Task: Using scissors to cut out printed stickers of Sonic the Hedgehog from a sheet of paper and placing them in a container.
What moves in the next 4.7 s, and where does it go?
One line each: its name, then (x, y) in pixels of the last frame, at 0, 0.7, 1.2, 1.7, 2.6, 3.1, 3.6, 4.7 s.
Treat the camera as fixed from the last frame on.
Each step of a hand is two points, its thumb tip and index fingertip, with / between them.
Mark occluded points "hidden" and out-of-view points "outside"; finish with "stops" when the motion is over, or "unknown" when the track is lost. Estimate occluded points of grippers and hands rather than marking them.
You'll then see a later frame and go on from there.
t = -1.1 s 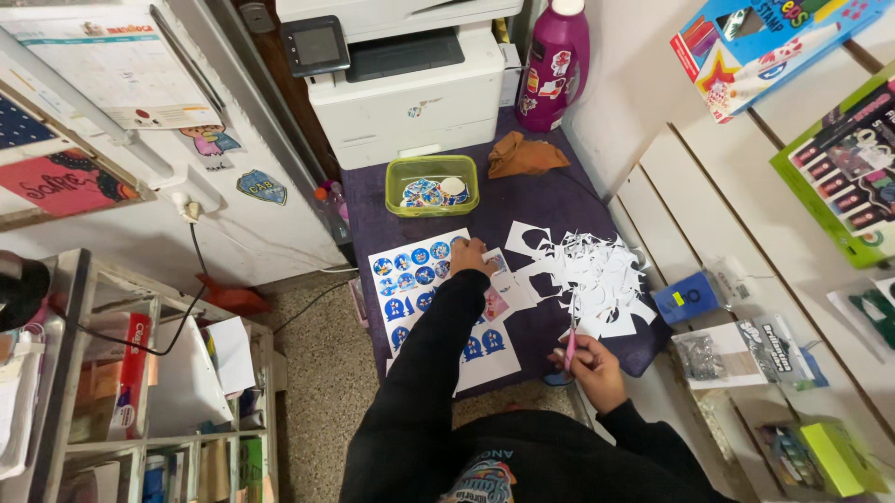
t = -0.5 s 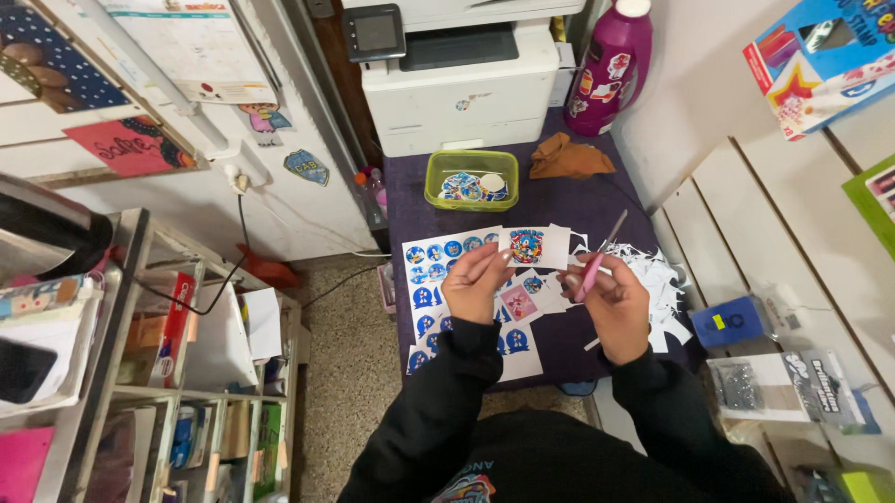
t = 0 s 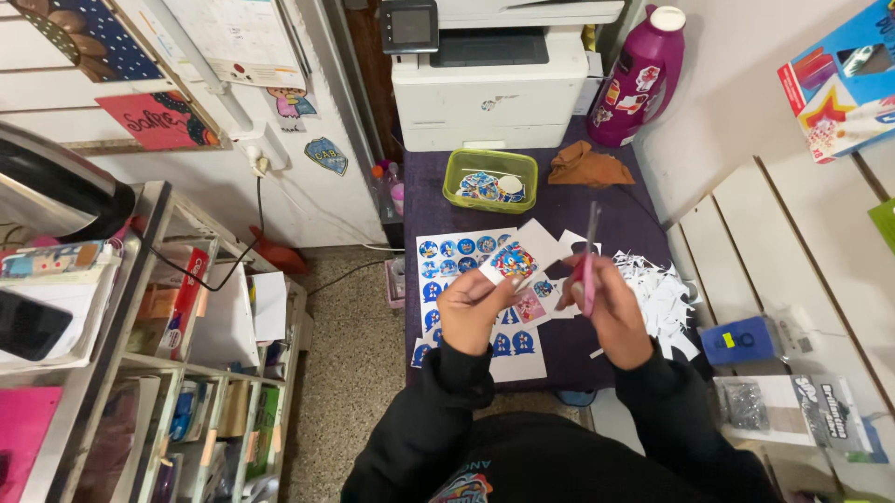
pink-handled scissors: (589, 260) (548, 291) (548, 287) (547, 289) (551, 291) (552, 292) (555, 300) (548, 296)
left hand: (525, 280)/(510, 267) (527, 278)/(514, 269) (533, 271)/(519, 261) (529, 270)/(516, 262) (518, 273)/(506, 263) (521, 273)/(511, 263) (512, 278)/(502, 266) (509, 270)/(497, 259)
right hand: (572, 286)/(567, 263) (543, 310)/(521, 305) (547, 305)/(526, 305) (546, 308)/(527, 307) (552, 311)/(533, 310) (555, 315)/(536, 314) (559, 323)/(543, 318) (547, 318)/(533, 318)

